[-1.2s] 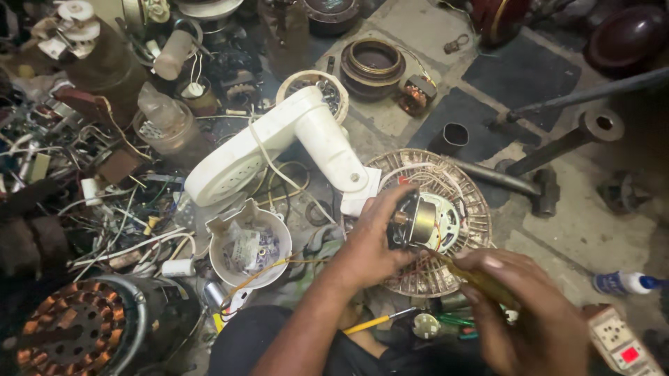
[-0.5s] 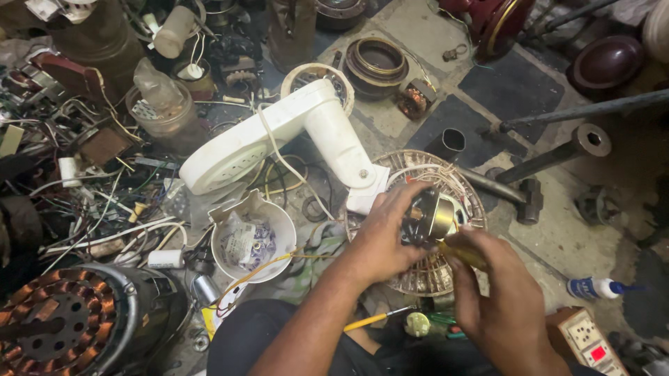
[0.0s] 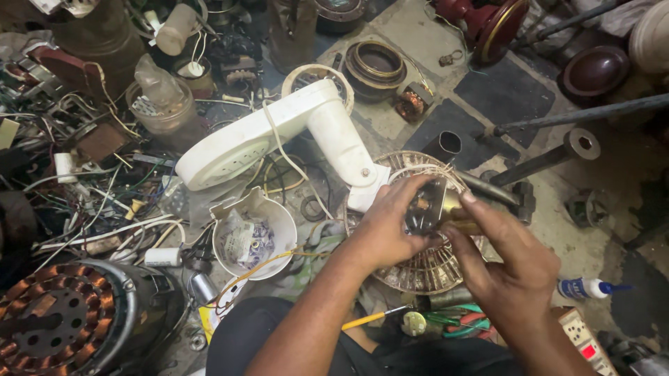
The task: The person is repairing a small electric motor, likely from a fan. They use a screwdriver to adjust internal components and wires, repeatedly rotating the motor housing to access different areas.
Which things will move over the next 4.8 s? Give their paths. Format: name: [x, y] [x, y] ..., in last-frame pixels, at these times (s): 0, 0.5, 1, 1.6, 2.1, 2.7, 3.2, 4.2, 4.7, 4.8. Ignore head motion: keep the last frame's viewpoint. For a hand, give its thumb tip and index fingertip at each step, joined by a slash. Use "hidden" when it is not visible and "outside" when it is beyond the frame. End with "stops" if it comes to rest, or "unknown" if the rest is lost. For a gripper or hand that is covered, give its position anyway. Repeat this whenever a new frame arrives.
yellow-handled screwdriver: [460, 225] [467, 218] [457, 216] [458, 216] [458, 214] [472, 213] [488, 211] [474, 268] [479, 286] [491, 307]
fan with exposed metal motor: [431, 207] [433, 202] [434, 198] [436, 195] stops
left hand: [436, 242]/[432, 174] [429, 238]/[430, 170] [436, 244]/[430, 165] [435, 243]/[430, 167] [435, 243]/[431, 167] [434, 242]/[430, 167] [433, 240]/[430, 166] [426, 232]/[430, 163] [425, 231]/[426, 163] [415, 224]/[416, 163]
right hand: [453, 233]/[470, 192] [460, 225]/[474, 204] [458, 223]/[466, 204] [470, 233]/[464, 209] [468, 225]/[471, 208] [474, 215]/[480, 189] [519, 217]/[527, 198] [458, 229]/[459, 221] [471, 227]/[475, 226] [483, 245]/[486, 244]

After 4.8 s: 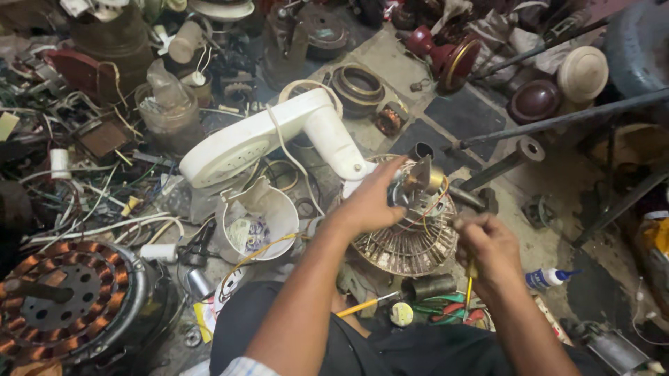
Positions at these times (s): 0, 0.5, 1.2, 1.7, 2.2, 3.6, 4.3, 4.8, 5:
yellow-handled screwdriver: [470, 278] [501, 340] [473, 344] [465, 264] [446, 275] hidden hidden [441, 272] [438, 272]
fan with exposed metal motor: [420, 186] [415, 192] [415, 192] [412, 197] [408, 198] [421, 195] stops
left hand: [404, 206]/[403, 154] [475, 309]/[499, 287] [470, 295]/[475, 290] [405, 229]/[411, 173] [419, 224]/[427, 158] [418, 219]/[426, 157] stops
right hand: [461, 225]/[463, 225] [476, 291]/[469, 283] [454, 299]/[451, 288] [444, 235]/[445, 223] [424, 216]/[424, 209] [429, 217]/[433, 212] [429, 217]/[435, 211] [428, 218]/[433, 214] [427, 218]/[432, 209]

